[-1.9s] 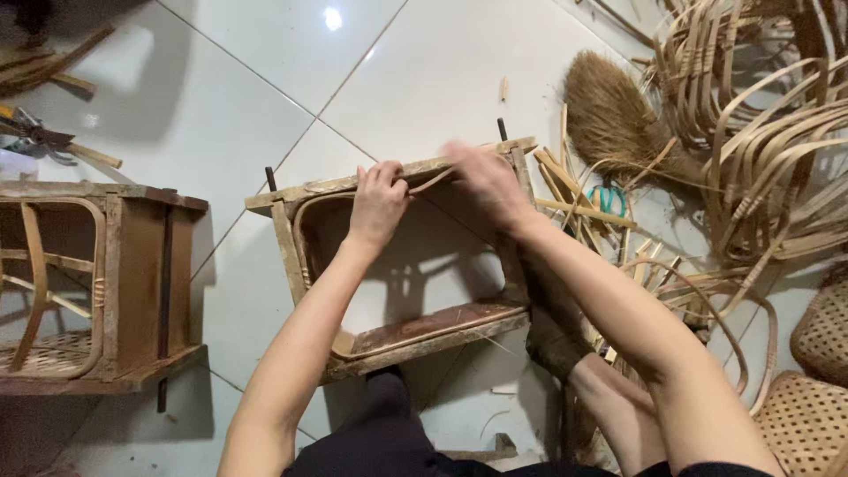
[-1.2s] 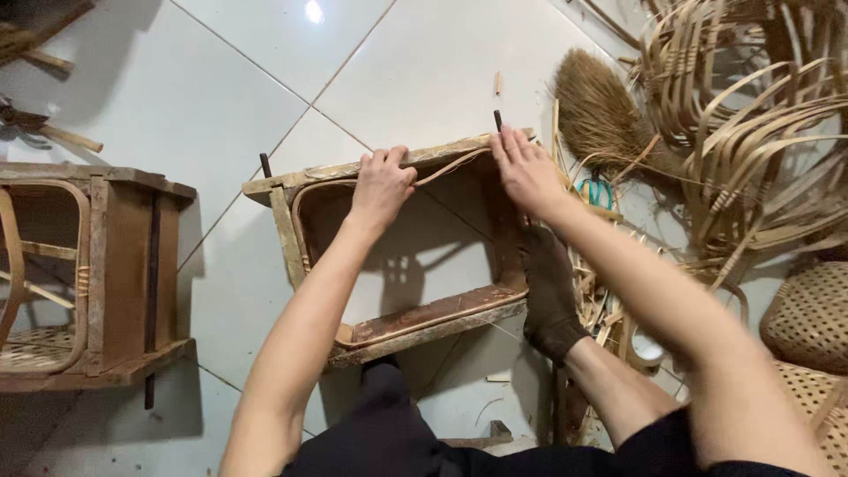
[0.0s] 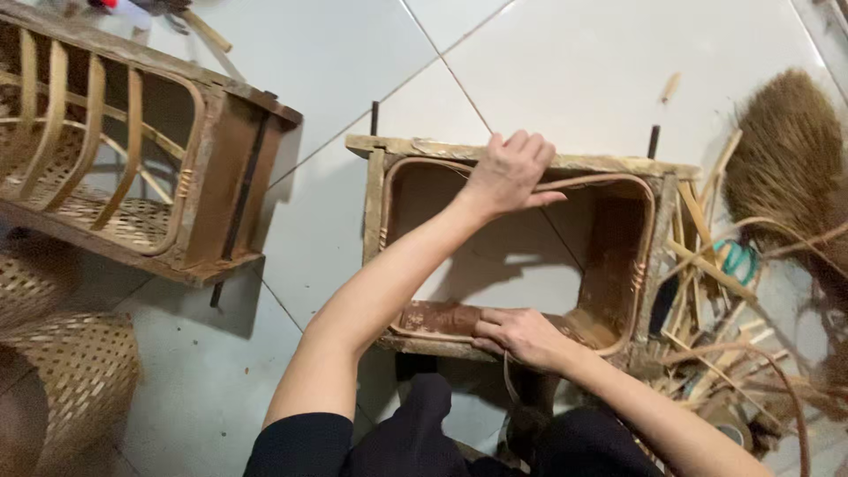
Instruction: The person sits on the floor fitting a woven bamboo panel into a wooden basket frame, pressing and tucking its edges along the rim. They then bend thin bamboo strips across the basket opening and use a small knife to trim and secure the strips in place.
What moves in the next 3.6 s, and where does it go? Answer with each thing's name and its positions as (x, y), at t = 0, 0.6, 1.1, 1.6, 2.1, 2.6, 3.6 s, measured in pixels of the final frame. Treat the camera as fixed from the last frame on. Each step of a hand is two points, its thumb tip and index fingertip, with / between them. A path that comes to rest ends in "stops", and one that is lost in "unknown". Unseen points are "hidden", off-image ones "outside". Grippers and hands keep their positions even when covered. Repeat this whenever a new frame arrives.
rectangular wooden basket mold: (517, 254) (523, 261) (507, 264) (499, 266) (497, 265) (493, 263) (489, 240)
thin bamboo rim hoop: (550, 186) (565, 180) (521, 183) (518, 184) (532, 180) (508, 181) (494, 300)
left hand: (564, 198)/(537, 153) (569, 189)/(546, 157) (493, 379)/(496, 346) (498, 381)/(506, 347) (520, 186)/(533, 161) (362, 253)/(368, 230) (353, 235)/(356, 218)
right hand: (478, 344)/(485, 334) (477, 343)/(490, 336) (531, 386)/(512, 349) (620, 383)/(596, 340) (616, 375)/(592, 336) (628, 274)/(634, 249) (648, 263)/(645, 238)

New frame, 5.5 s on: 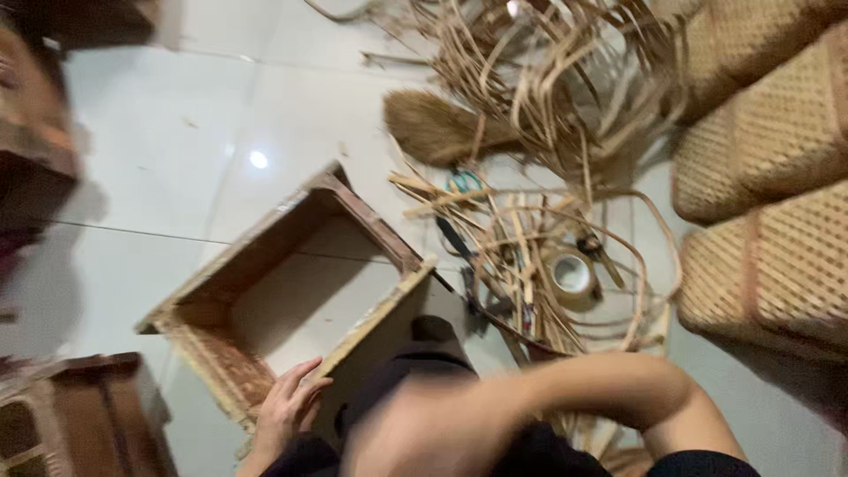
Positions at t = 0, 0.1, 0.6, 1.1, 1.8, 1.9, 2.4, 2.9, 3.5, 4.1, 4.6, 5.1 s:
rectangular wooden basket mold: (294, 298) (292, 303) (292, 303) (292, 283) (303, 276) (308, 276) (301, 283) (299, 284) (297, 287) (297, 285) (298, 283) (303, 280)
thin bamboo rim hoop: (616, 238) (616, 238) (628, 241) (354, 122) (287, 190) (288, 190) (291, 196) (280, 206) (274, 210) (275, 218) (278, 190) (289, 190)
left hand: (320, 397)/(326, 381) (335, 408)/(342, 392) (357, 422)/(365, 407) (310, 368)/(302, 348) (311, 395)/(280, 376) (312, 399)/(284, 376) (313, 399)/(285, 384) (312, 402)/(284, 386) (313, 399)/(282, 390) (300, 396)/(282, 388) (321, 380)/(288, 374) (321, 381)/(289, 376)

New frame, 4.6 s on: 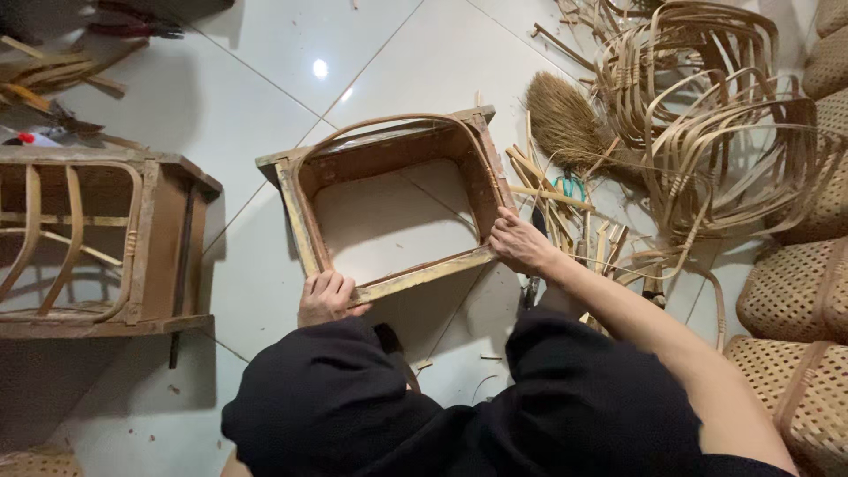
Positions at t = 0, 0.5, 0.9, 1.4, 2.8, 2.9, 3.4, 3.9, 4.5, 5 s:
rectangular wooden basket mold: (391, 212) (396, 212) (396, 213) (399, 215) (397, 221) (396, 223) (394, 234) stops
thin bamboo rim hoop: (387, 119) (389, 121) (383, 122) (382, 142) (388, 163) (396, 160) (405, 171) (404, 182) (404, 178) (399, 163)
left hand: (369, 308)/(346, 287) (373, 308)/(350, 289) (378, 312)/(352, 294) (349, 275)/(329, 270) (364, 166)/(365, 153) (387, 156)/(387, 146) (391, 170)/(385, 162) (392, 182)/(387, 174) (392, 175)/(388, 163) (396, 161)/(388, 139)
right hand: (498, 248)/(501, 240) (500, 258)/(509, 250) (478, 177)/(453, 167) (407, 147)/(383, 134) (400, 160)/(396, 149) (411, 164)/(402, 149) (486, 152)/(479, 120) (479, 147)/(474, 115) (478, 150)/(474, 117) (575, 212)/(558, 193)

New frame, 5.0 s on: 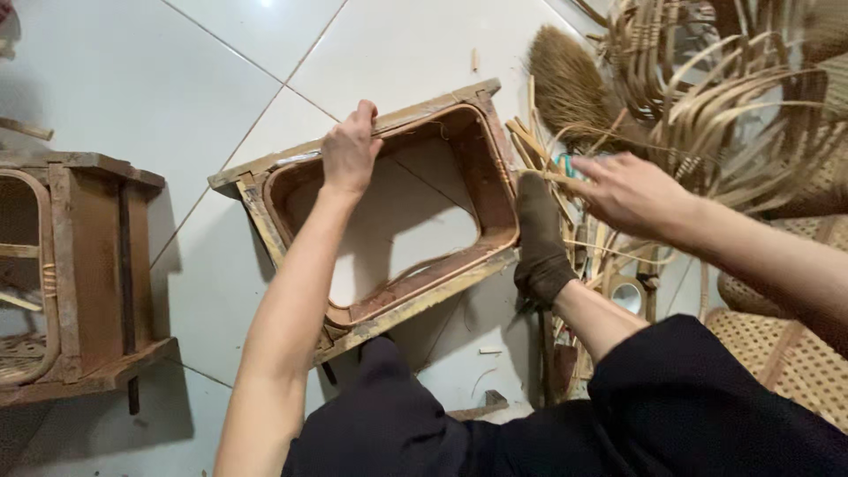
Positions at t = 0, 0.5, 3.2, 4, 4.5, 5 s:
rectangular wooden basket mold: (382, 223) (390, 212) hidden (409, 206) stops
woven bamboo panel loop: hidden hidden outside outside (471, 196) (433, 205)
left hand: (382, 137)/(371, 111) (371, 341)/(349, 313) (103, 434)/(75, 425) outside (420, 301)/(432, 287) (412, 202)/(409, 153)
right hand: (591, 204)/(571, 180) (518, 254)/(500, 233) unknown

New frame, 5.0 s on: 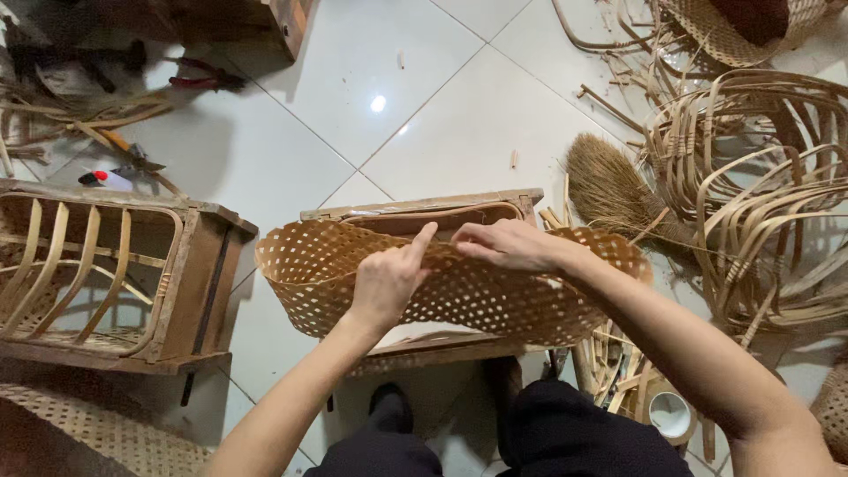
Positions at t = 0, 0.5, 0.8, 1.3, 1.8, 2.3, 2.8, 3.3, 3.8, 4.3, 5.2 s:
woven bamboo panel loop: (450, 281) (450, 282) (456, 282) (439, 279) (387, 257) (418, 285) (444, 284) (433, 293) (437, 288) stops
left hand: (431, 276)/(432, 234) (431, 269)/(432, 244) (440, 268)/(442, 241) (420, 272)/(425, 239) (260, 252)/(266, 221) (255, 306)/(258, 278) (359, 285)/(350, 261) (375, 278)/(341, 268) (414, 284)/(414, 269) (417, 287)/(419, 280) (430, 291)/(431, 272)
right hand: (461, 253)/(460, 246) (465, 275)/(462, 252) (465, 275)/(459, 253) (464, 253)/(436, 252) (425, 250)/(407, 252) (443, 275)/(431, 265) (467, 275)/(455, 272) (429, 287)/(429, 288) (431, 287)/(430, 285) (542, 294)/(542, 276) (508, 282)/(514, 265)

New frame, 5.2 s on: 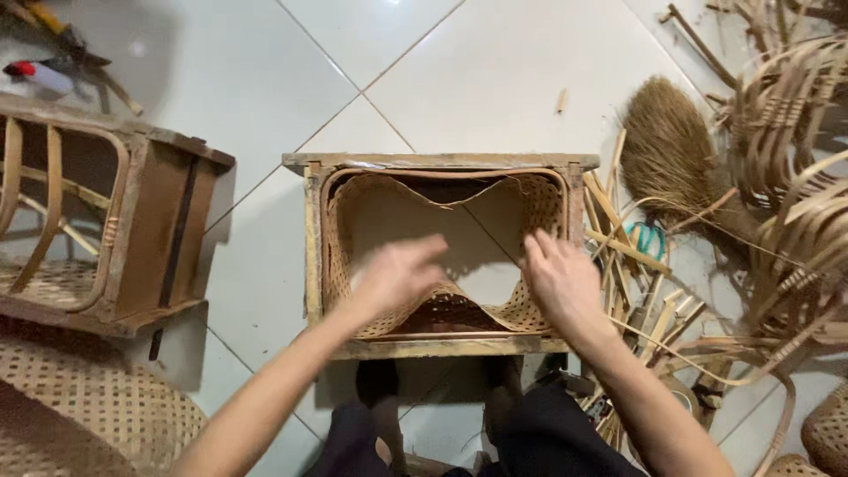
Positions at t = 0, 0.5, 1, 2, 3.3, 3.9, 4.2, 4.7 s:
left hand: (433, 265)/(437, 241) (339, 189)/(338, 150) (455, 324)/(456, 284) (432, 198)/(427, 205) (442, 229)/(438, 205) (449, 203)/(445, 169) (458, 189)/(446, 145) (441, 165)/(443, 154)
right hand: (527, 262)/(538, 241) (443, 192)/(445, 194) (507, 187)/(513, 150) (552, 200)/(552, 146) (516, 199)/(520, 165) (484, 181)/(482, 160) (471, 186)/(466, 168) (470, 184)/(473, 167)

